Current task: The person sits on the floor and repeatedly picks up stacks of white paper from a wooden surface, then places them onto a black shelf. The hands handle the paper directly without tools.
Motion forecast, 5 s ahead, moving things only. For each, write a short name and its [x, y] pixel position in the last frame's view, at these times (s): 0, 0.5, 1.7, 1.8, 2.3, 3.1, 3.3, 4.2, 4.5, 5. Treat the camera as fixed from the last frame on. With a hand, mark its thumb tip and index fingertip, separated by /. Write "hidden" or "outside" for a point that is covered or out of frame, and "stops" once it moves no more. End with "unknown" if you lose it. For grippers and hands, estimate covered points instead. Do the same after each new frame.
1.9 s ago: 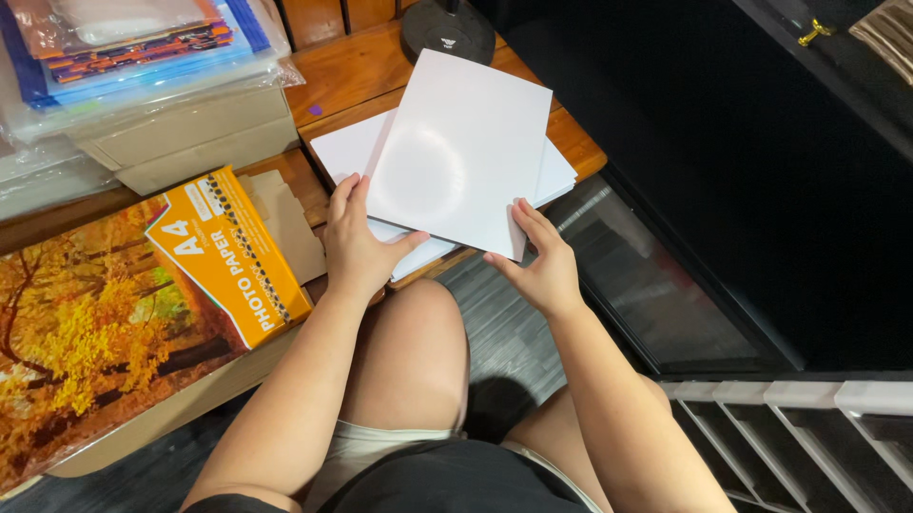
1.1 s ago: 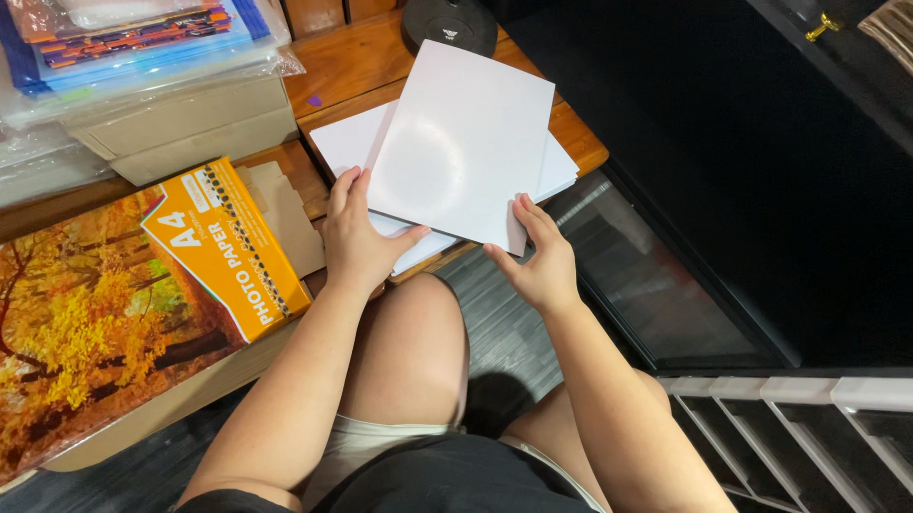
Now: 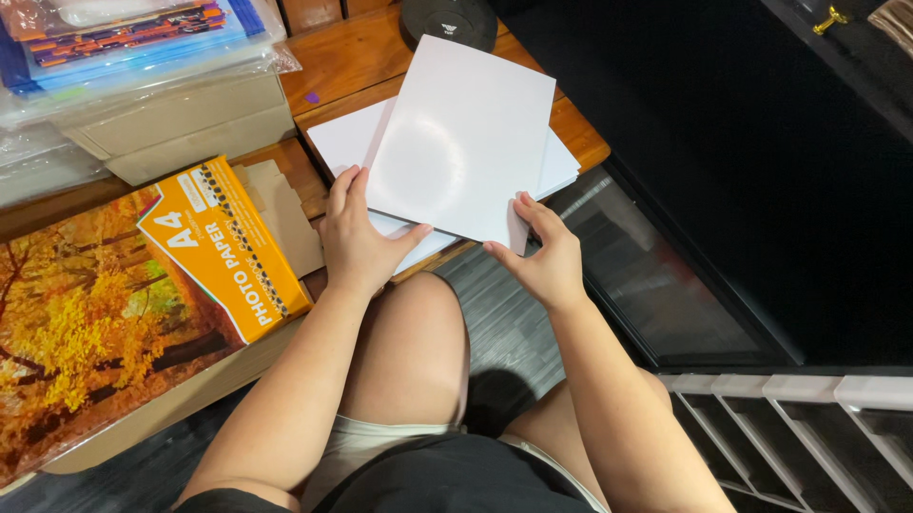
glossy white paper sheet: [464, 138] [464, 138] [466, 133] [466, 132] [468, 135] [466, 136] [466, 136] [469, 134] [478, 126] [609, 35]
left hand: [425, 233]/[365, 171] [425, 232]/[366, 174] [432, 216]/[375, 163] [435, 214]/[376, 163] [440, 228]/[388, 169] [434, 231]/[387, 169] [433, 230]/[385, 169] [427, 226]/[381, 168] [435, 214]/[393, 154] [523, 166]/[475, 69]
right hand: [484, 246]/[517, 202] [482, 245]/[517, 202] [492, 232]/[528, 205] [490, 228]/[528, 204] [515, 219]/[539, 200] [516, 220]/[540, 199] [516, 221]/[539, 199] [519, 213]/[523, 200] [536, 205]/[544, 185] [676, 170]/[693, 137]

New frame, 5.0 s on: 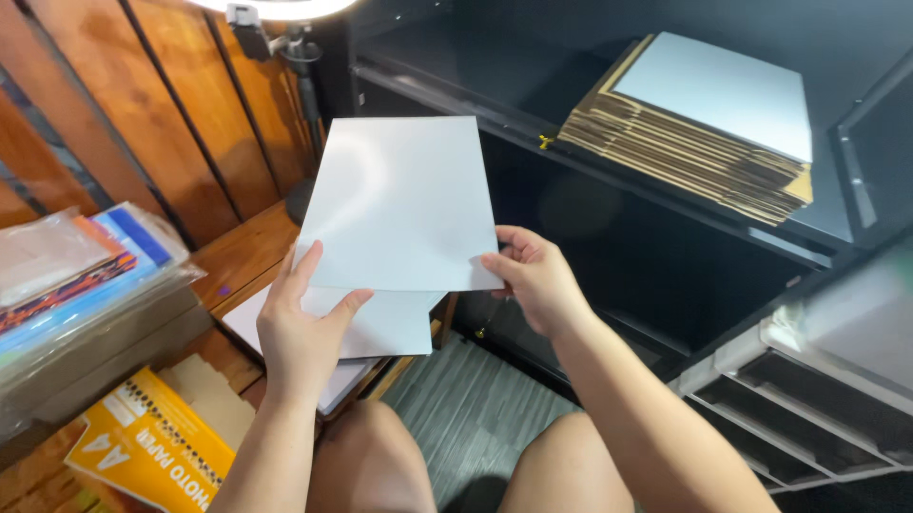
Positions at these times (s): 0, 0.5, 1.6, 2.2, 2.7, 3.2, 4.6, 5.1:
glossy white paper sheet: [401, 198] [614, 63] [740, 72] [735, 81] [733, 86] [733, 88] [695, 96] hidden
left hand: [373, 292]/[317, 245] [545, 147]/[512, 86] [662, 103]/[645, 67] [655, 109]/[640, 80] [659, 107]/[642, 81] [662, 107]/[642, 83] [325, 369]/[293, 341] [324, 366]/[279, 346]
right hand: [481, 259]/[487, 234] [703, 142]/[708, 118] [788, 127]/[800, 115] [786, 131]/[796, 120] [787, 136]/[797, 127] [787, 134]/[806, 130] [440, 317]/[439, 306] [398, 366]/[403, 316]

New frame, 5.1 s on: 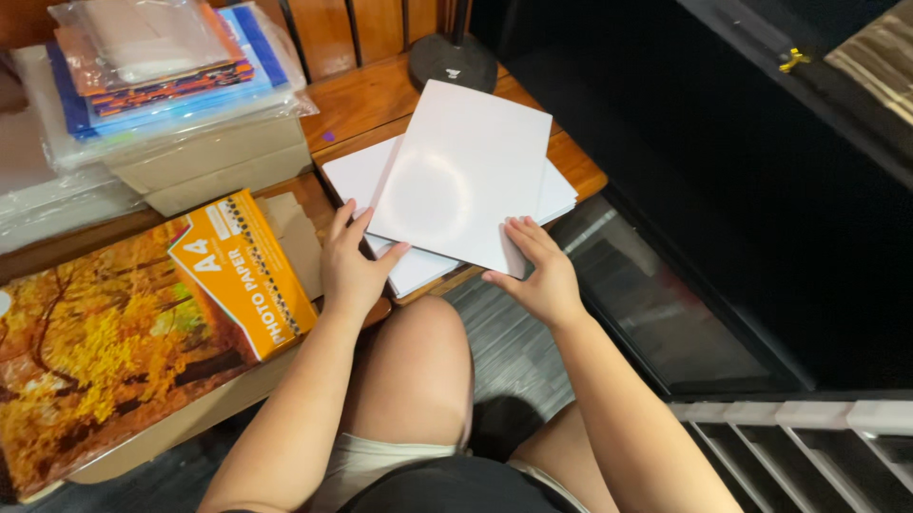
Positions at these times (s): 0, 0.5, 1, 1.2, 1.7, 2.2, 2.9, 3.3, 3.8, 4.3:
left hand: [407, 249]/[369, 212] [406, 244]/[368, 209] [404, 243]/[369, 209] [404, 243]/[369, 209] [404, 243]/[370, 210] [405, 243]/[371, 212] [406, 242]/[370, 212] [408, 230]/[372, 204] [423, 229]/[371, 189] [442, 252]/[388, 191]
right hand: [484, 278]/[506, 227] [480, 267]/[502, 229] [481, 266]/[503, 233] [481, 266]/[503, 234] [480, 266]/[504, 235] [482, 264]/[503, 235] [483, 264]/[503, 236] [493, 253]/[513, 235] [523, 230]/[545, 223] [514, 243]/[540, 221]

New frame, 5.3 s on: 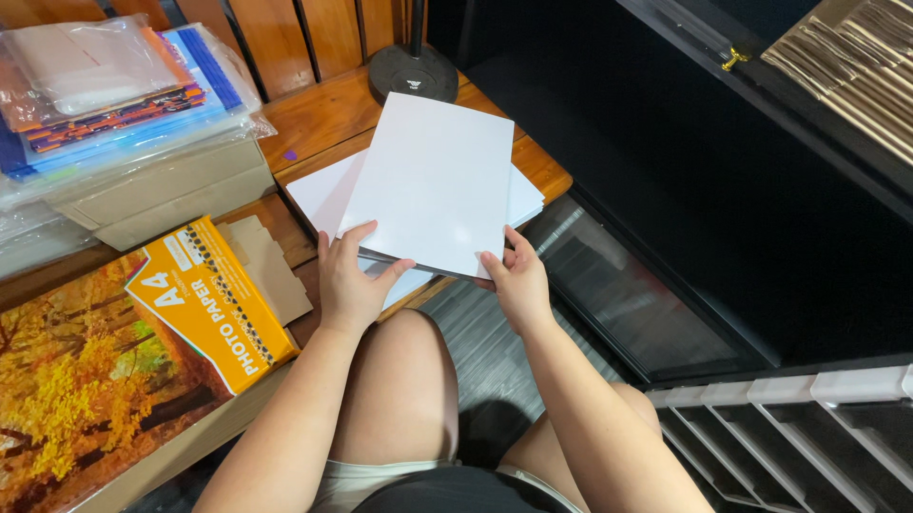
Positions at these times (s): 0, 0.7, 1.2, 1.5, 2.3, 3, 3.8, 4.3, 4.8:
glossy white paper sheet: [432, 181] [436, 181] [455, 162] [543, 100] outside outside outside outside outside
left hand: [414, 266]/[372, 227] [397, 258]/[363, 216] [411, 247]/[372, 195] [465, 210]/[433, 162] outside outside outside outside outside
right hand: [485, 254]/[508, 230] [493, 246]/[499, 232] [519, 235]/[526, 214] [632, 202]/[641, 171] outside outside outside outside outside

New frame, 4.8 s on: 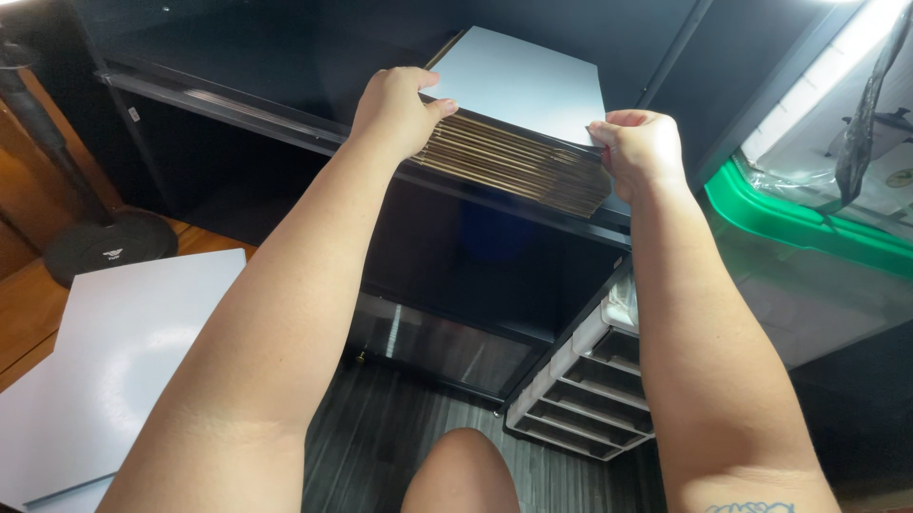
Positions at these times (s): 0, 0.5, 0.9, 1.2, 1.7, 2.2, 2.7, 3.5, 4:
left hand: [453, 103]/[432, 77] [425, 100]/[430, 81] [431, 96]/[434, 98] [430, 98]/[431, 91] [431, 118]/[407, 69] [426, 112]/[412, 75] [350, 271]/[320, 234] [96, 485]/[18, 476] [93, 477]/[19, 468]
right hand: [590, 122]/[600, 120] [582, 149]/[595, 133] [591, 149]/[595, 140] [591, 148]/[592, 141] [574, 168]/[605, 141] [592, 162]/[606, 146] [511, 231]/[520, 223] [218, 438]/[215, 390] [214, 443]/[216, 390]

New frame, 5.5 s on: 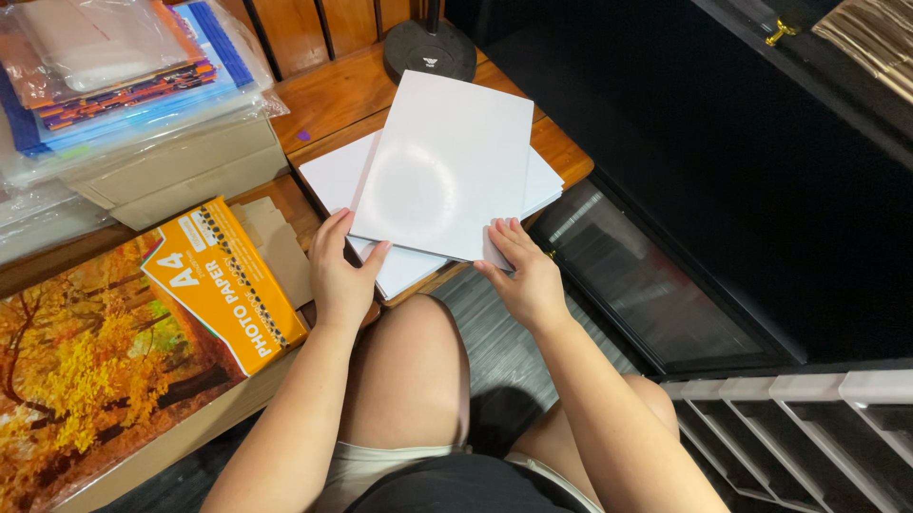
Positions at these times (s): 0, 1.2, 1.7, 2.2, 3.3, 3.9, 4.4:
left hand: [388, 243]/[351, 216] [390, 246]/[352, 215] [390, 245]/[352, 215] [390, 245]/[352, 215] [383, 214]/[356, 183] [387, 219]/[356, 183] [399, 232]/[362, 179]
right hand: [474, 264]/[491, 230] [475, 261]/[490, 231] [476, 259]/[488, 232] [479, 257]/[488, 234] [503, 235]/[525, 214] [504, 234]/[514, 223] [510, 230]/[519, 209]

